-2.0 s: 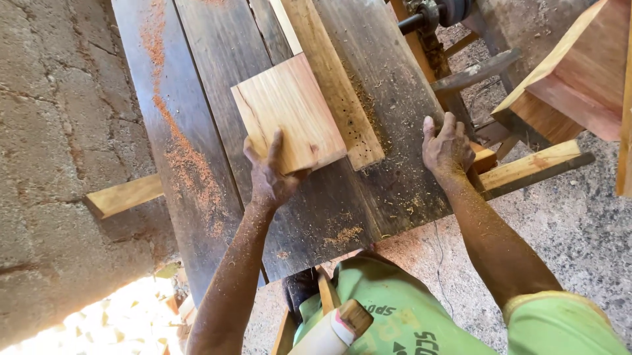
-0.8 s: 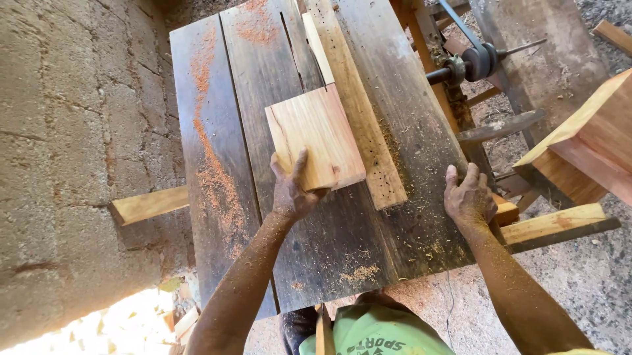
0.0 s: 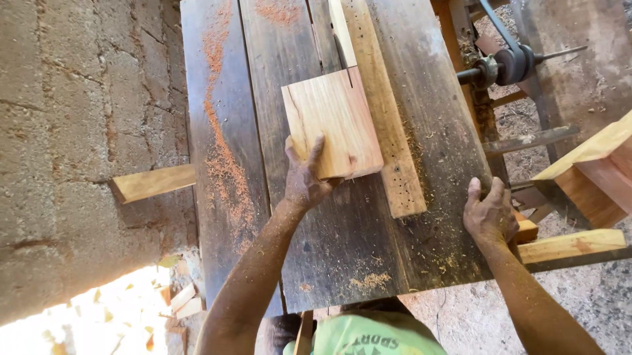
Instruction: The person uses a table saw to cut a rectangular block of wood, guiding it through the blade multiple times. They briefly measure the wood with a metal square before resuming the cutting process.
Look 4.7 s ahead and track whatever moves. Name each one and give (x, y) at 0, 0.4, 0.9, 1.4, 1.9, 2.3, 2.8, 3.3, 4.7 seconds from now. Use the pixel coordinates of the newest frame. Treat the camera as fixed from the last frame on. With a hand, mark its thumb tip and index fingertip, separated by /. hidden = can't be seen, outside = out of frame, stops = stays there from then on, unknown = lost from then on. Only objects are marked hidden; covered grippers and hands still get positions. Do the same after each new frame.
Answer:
rectangular wooden block: (332, 124) (329, 132) (328, 121) (329, 118) (326, 110) (326, 103) (323, 100) (321, 96) (320, 78)
thin pale wood strip: (342, 28) (337, 35) (339, 25) (339, 21) (336, 12) (336, 7) (332, 4) (329, 4) hidden
left hand: (335, 183)/(321, 140) (334, 181)/(317, 139) (335, 175)/(314, 131) (329, 170)/(315, 127) (335, 162)/(313, 119) (329, 157)/(313, 113) (328, 155)/(309, 111) (329, 147)/(309, 103) (335, 132)/(313, 89)

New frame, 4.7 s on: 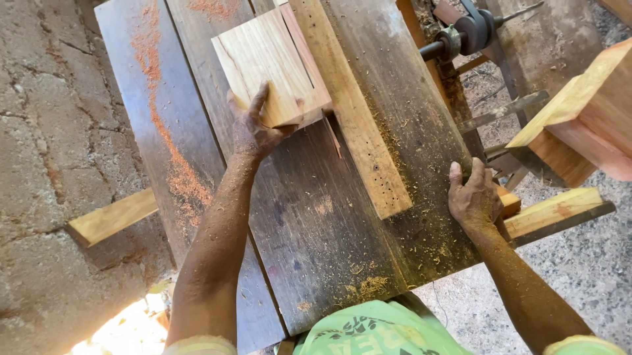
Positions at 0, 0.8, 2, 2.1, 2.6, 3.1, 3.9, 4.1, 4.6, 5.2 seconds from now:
rectangular wooden block: (271, 68) (270, 68) (230, 133) (240, 164) (315, 226) (328, 209) (337, 207) stops
left hand: (298, 127)/(265, 82) (298, 121)/(261, 78) (261, 187)/(226, 150) (274, 221)/(262, 202) (341, 286)/(315, 251) (356, 272)/(327, 236) (357, 267)/(339, 234) (353, 265)/(335, 232) (355, 264)/(336, 229) (357, 260)/(339, 225)
right hand: (454, 166)/(477, 159) (455, 166)/(479, 158) (454, 167)/(475, 159) (454, 163)/(475, 155) (456, 165)/(476, 159) (457, 161)/(476, 154) (452, 162)/(472, 153) (452, 161)/(474, 152) (452, 158)/(473, 150) (450, 157)/(472, 147)

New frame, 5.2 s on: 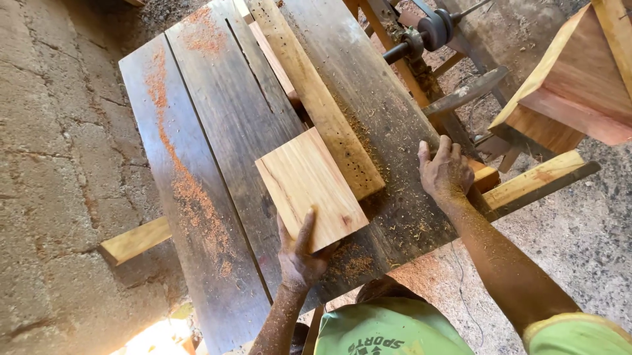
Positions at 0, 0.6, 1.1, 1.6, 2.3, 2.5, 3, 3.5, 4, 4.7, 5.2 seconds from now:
rectangular wooden block: (311, 190) (311, 190) (310, 185) (307, 184) (303, 182) (303, 181) (301, 176) (299, 169) (297, 165) (295, 148) (292, 157)
left hand: (338, 246)/(311, 207) (339, 249)/(310, 211) (333, 244)/(309, 207) (332, 237)/(284, 200) (328, 234)/(279, 196) (327, 231)/(278, 194) (326, 226)/(278, 187) (326, 221)/(277, 182) (322, 218)/(275, 178) (318, 204)/(273, 163) (318, 209)/(269, 170)
right hand: (423, 146)/(445, 136) (424, 146)/(446, 137) (423, 146)/(444, 138) (425, 152)/(445, 150) (425, 155)/(445, 148) (425, 157)/(445, 150) (427, 158)/(449, 151) (429, 159)/(450, 151) (430, 159)/(452, 150) (433, 155)/(456, 147) (430, 162)/(452, 154)

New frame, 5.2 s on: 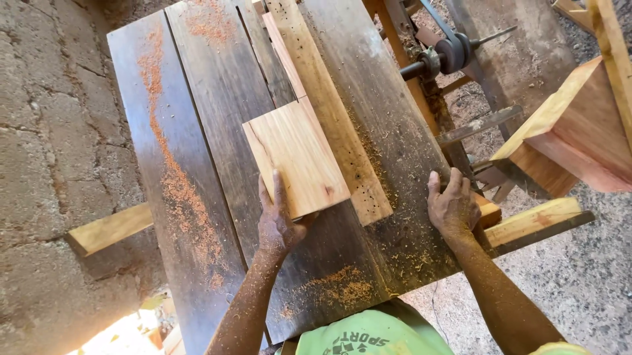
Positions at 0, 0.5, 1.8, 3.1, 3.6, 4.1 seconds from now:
rectangular wooden block: (295, 158) (294, 151) (287, 136) (292, 127) (283, 125) (285, 114)
thin pinkish wood strip: (284, 55) (284, 48) (279, 34) (286, 28) (267, 31) (272, 41)
left hand: (317, 213)/(271, 169) (304, 213)/(269, 163) (294, 199)/(266, 151) (294, 186)/(277, 143) (302, 179)/(268, 139) (301, 169)/(272, 121)
right hand: (433, 177)/(454, 169) (434, 174)/(457, 167) (437, 173)/(458, 168) (447, 177)/(461, 177) stops

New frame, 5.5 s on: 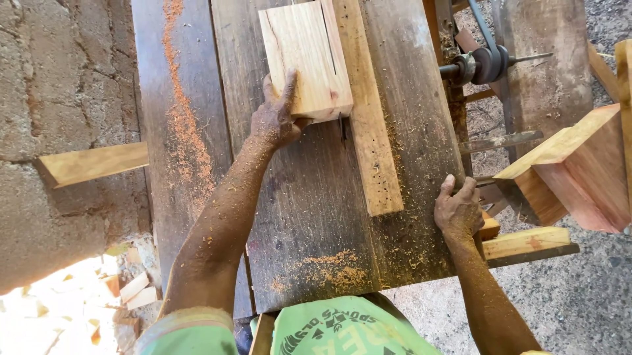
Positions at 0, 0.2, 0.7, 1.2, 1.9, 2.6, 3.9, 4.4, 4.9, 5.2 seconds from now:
rectangular wooden block: (305, 61) (305, 62) (306, 54) (305, 52) (304, 40) (295, 26) (248, 43) (273, 202) (325, 201) (337, 198)
left hand: (306, 125)/(290, 67) (308, 125)/(290, 67) (305, 117)/(292, 59) (298, 115)/(290, 57) (302, 103)/(291, 46) (299, 86)/(286, 26) (278, 73)/(239, 43) (296, 268)/(258, 201) (318, 255)/(322, 209) (336, 257)/(331, 207)

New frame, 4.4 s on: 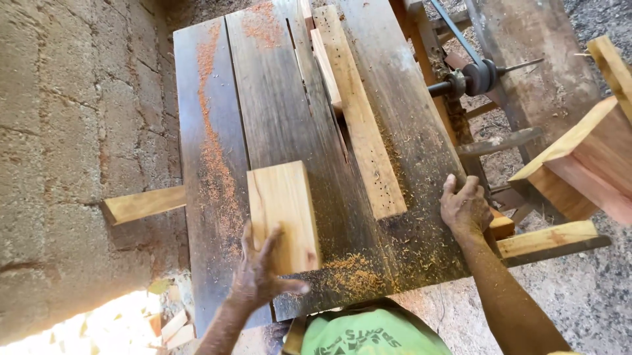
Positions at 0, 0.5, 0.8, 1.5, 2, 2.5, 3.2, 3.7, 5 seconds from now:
rectangular wooden block: (283, 218) (329, 213) (339, 209) (347, 203) (343, 201) (339, 189) (337, 184) (337, 183) (333, 172)
left hand: (307, 279)/(270, 219) (328, 268)/(325, 219) (345, 268)/(333, 216) (358, 261)/(343, 215) (346, 261)/(336, 221) (342, 248)/(333, 209) (343, 241)/(333, 208) (336, 241)/(335, 207) (330, 230)/(330, 195)

